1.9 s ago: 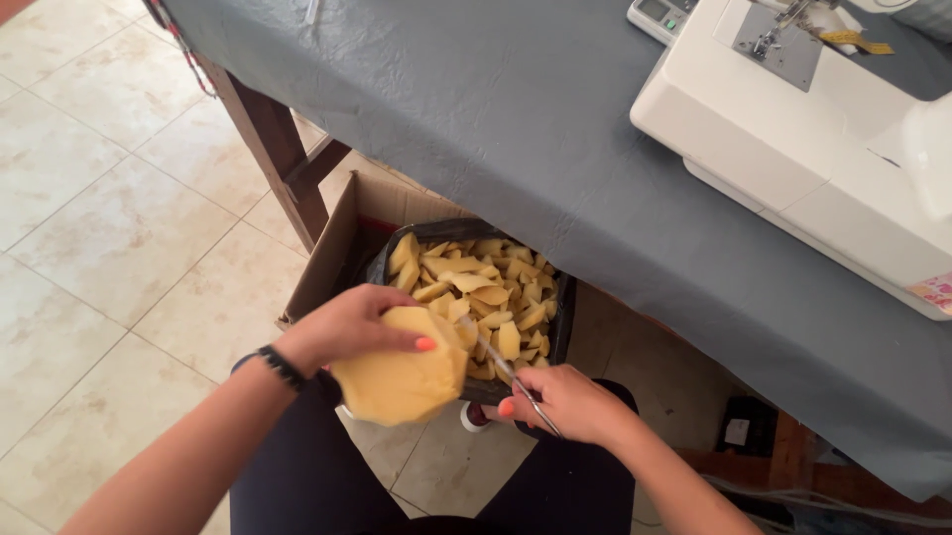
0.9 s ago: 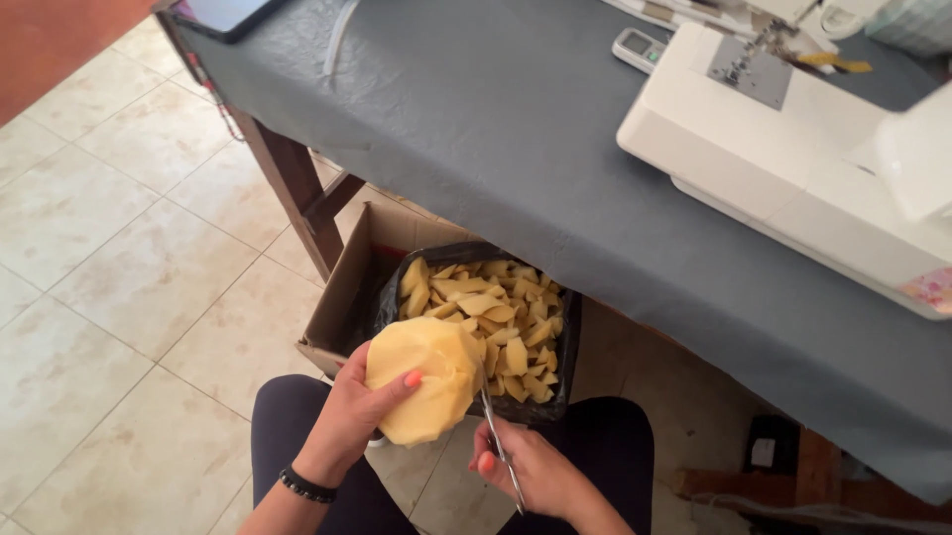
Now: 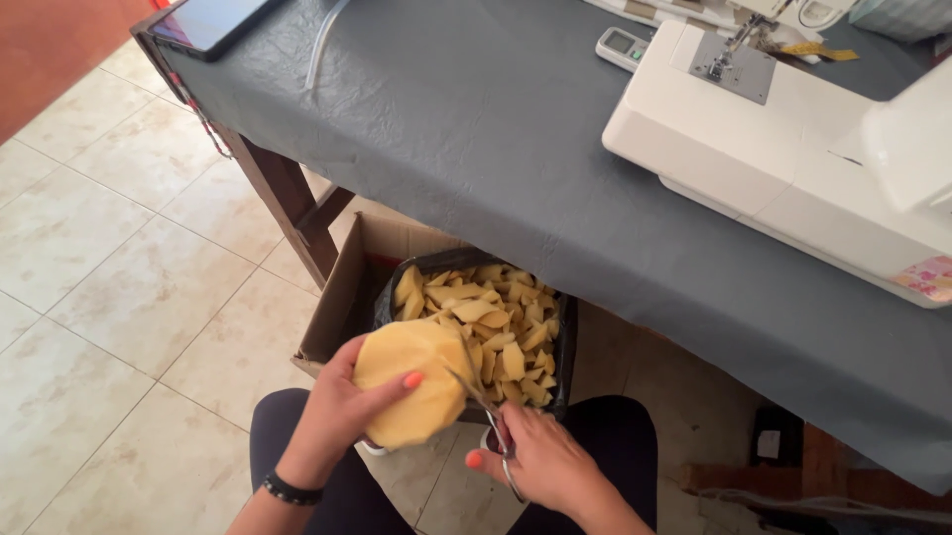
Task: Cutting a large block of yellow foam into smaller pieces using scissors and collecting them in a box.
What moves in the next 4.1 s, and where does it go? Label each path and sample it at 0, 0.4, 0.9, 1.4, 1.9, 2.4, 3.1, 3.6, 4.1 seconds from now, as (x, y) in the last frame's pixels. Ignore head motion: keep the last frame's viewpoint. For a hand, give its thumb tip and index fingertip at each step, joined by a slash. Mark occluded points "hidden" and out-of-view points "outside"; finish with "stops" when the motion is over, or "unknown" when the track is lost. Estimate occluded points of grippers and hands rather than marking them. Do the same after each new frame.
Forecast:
yellow foam block: (412, 382) (424, 379) (396, 375) (422, 384) (425, 383) (416, 372) (437, 375) (427, 393) (407, 381)
metal scissors: (492, 413) (488, 399) (500, 391) (487, 388) (491, 404) (494, 394) (501, 385) (498, 393) (502, 383)
left hand: (417, 377)/(397, 342) (432, 369)/(418, 343) (396, 363)/(392, 345) (429, 376)/(427, 347) (433, 380)/(428, 352) (422, 365)/(424, 341) (447, 362)/(457, 341) (453, 382)/(453, 371) (431, 365)/(423, 353)
right hand: (463, 454)/(510, 446) (462, 430)/(495, 438) (494, 419)/(499, 435) (469, 416)/(493, 442) (465, 435)/(504, 433) (480, 427)/(500, 446) (486, 418)/(510, 440) (475, 431)/(520, 418) (490, 402)/(520, 439)

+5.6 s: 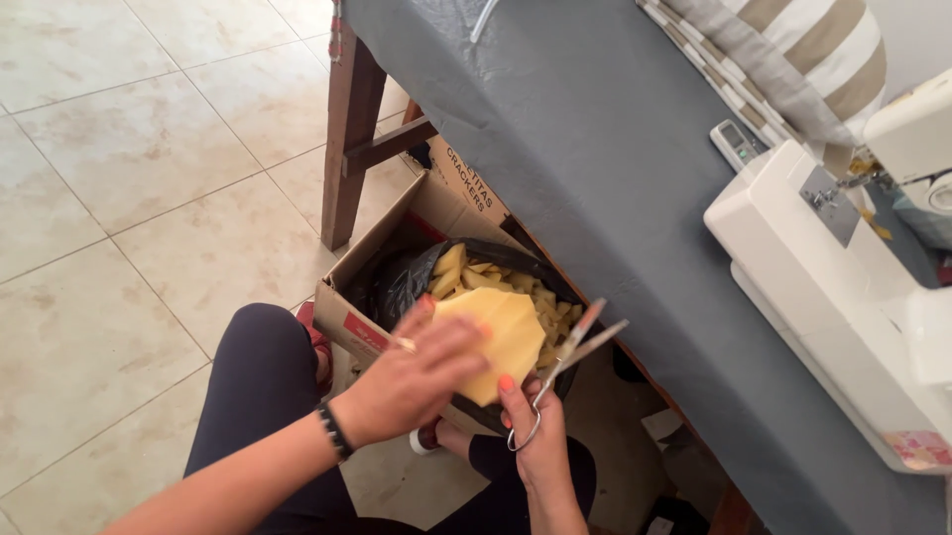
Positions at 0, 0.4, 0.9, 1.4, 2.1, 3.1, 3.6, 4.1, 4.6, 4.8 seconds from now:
yellow foam block: (491, 342) (455, 344) (460, 349) (447, 338) (455, 344) (440, 353) (454, 359) (444, 352) (464, 357) (464, 348)
metal scissors: (555, 372) (527, 380) (509, 385) (509, 393) (510, 384) (525, 388) (510, 387) (521, 389) (509, 397) (507, 388)
left hand: (441, 371)/(487, 366) (438, 361)/(434, 299) (448, 359)/(445, 303) (426, 346)/(428, 298) (436, 340)/(438, 293) (427, 330)/(436, 309) (442, 336)/(457, 315) (426, 327)/(442, 307) (447, 343)/(462, 315) (446, 328)/(459, 303)
right hand: (505, 379)/(520, 407) (492, 411)/(517, 393) (481, 403)/(488, 429) (507, 418)/(490, 435) (498, 414)/(500, 445) (510, 405)/(510, 427) (489, 410)/(506, 442) (505, 413)/(510, 445) (496, 412)/(491, 447) (486, 410)/(495, 451)

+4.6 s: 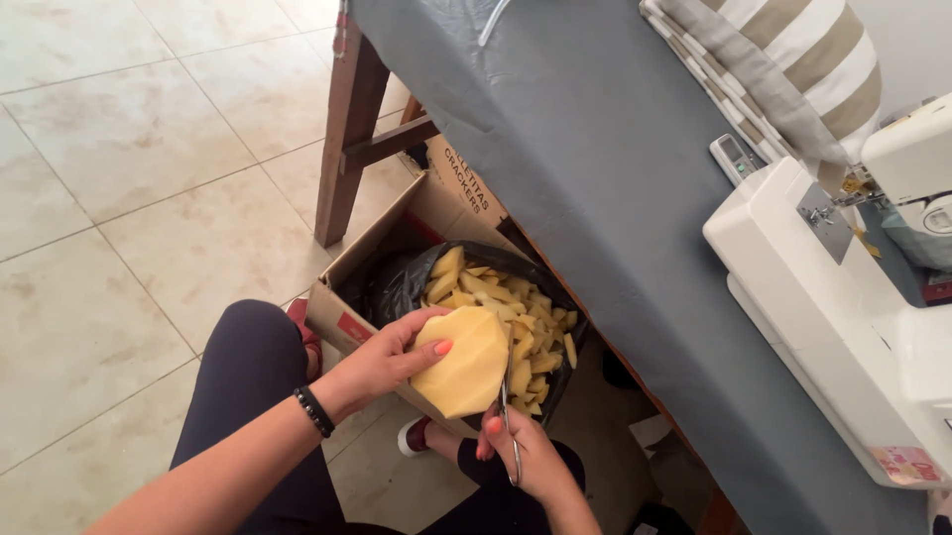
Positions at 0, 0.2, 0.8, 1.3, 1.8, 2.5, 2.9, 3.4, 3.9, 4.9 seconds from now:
yellow foam block: (461, 360) (462, 350) (453, 356) (444, 345) (455, 360) (447, 357) (456, 355) (455, 395) (452, 353) (439, 353)
metal scissors: (504, 401) (502, 392) (504, 392) (514, 391) (508, 385) (503, 394) (504, 389) (509, 399) (520, 387) (516, 391)
left hand: (446, 344)/(461, 317) (445, 330)/(458, 305) (443, 341)/(448, 311) (438, 325)/(439, 297) (454, 334)/(473, 318) (441, 329)/(462, 312) (453, 323)/(471, 310) (475, 363)/(479, 363) (462, 321)/(479, 310) (458, 327)/(457, 315)
right hand: (491, 416)/(484, 451) (481, 414)/(487, 455) (469, 411)/(499, 423) (502, 423)/(501, 440) (487, 411)/(506, 430) (503, 421)/(497, 445) (488, 413)/(502, 452) (480, 420)/(498, 416) (503, 414)/(523, 424) (505, 420)/(508, 436)

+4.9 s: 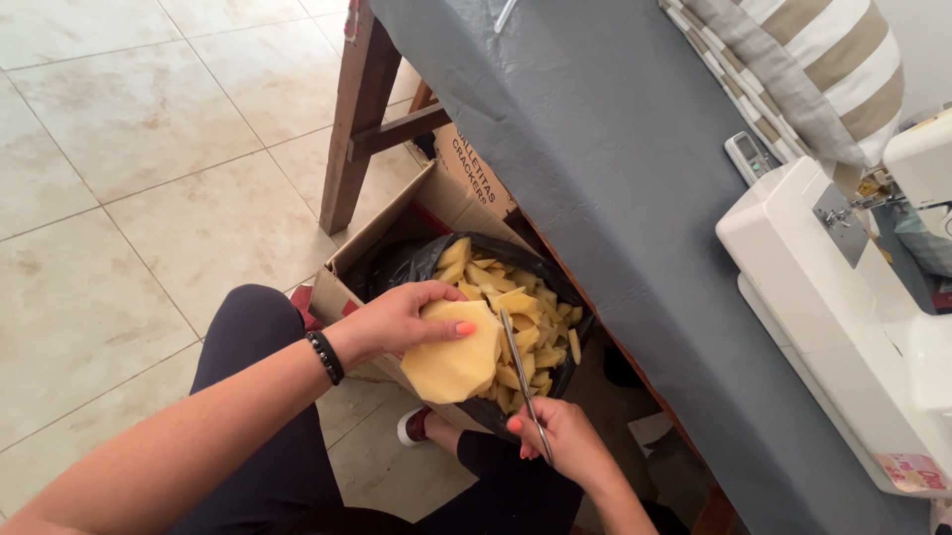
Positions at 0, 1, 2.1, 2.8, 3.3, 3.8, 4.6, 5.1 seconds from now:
yellow foam block: (451, 351) (453, 363) (441, 369) (481, 411) (482, 477) (474, 439) (472, 450) (586, 511)
metal scissors: (525, 389) (511, 395) (506, 404) (522, 453) (518, 489) (497, 459) (496, 483) outside
left hand: (471, 325)/(469, 312) (483, 334)/(476, 327) (470, 357)/(462, 336) (465, 411)/(465, 378) (537, 420)/(566, 366) (506, 401)/(521, 379) (521, 404)/(561, 366) (481, 426)/(491, 395)
right hand: (514, 419)/(517, 435) (495, 425)/(512, 456) (491, 434)/(491, 430) (482, 465)/(516, 407) (499, 507)/(521, 481) (491, 467)/(508, 445) (487, 486)/(507, 450) outside/(600, 524)

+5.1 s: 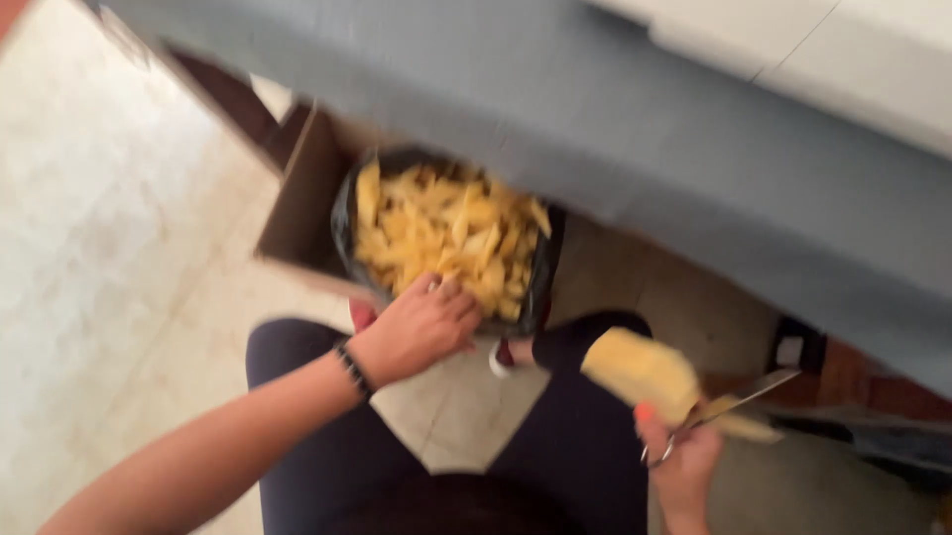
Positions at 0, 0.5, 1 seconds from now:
yellow foam block: (643, 376) (648, 387) (613, 371)
metal scissors: (702, 421) (709, 436) (687, 400)
black-lined bin of foam scraps: (446, 241) (469, 264) (458, 252)
left hand: (475, 351)/(466, 319) (433, 349)/(429, 352) (438, 335)/(416, 326)

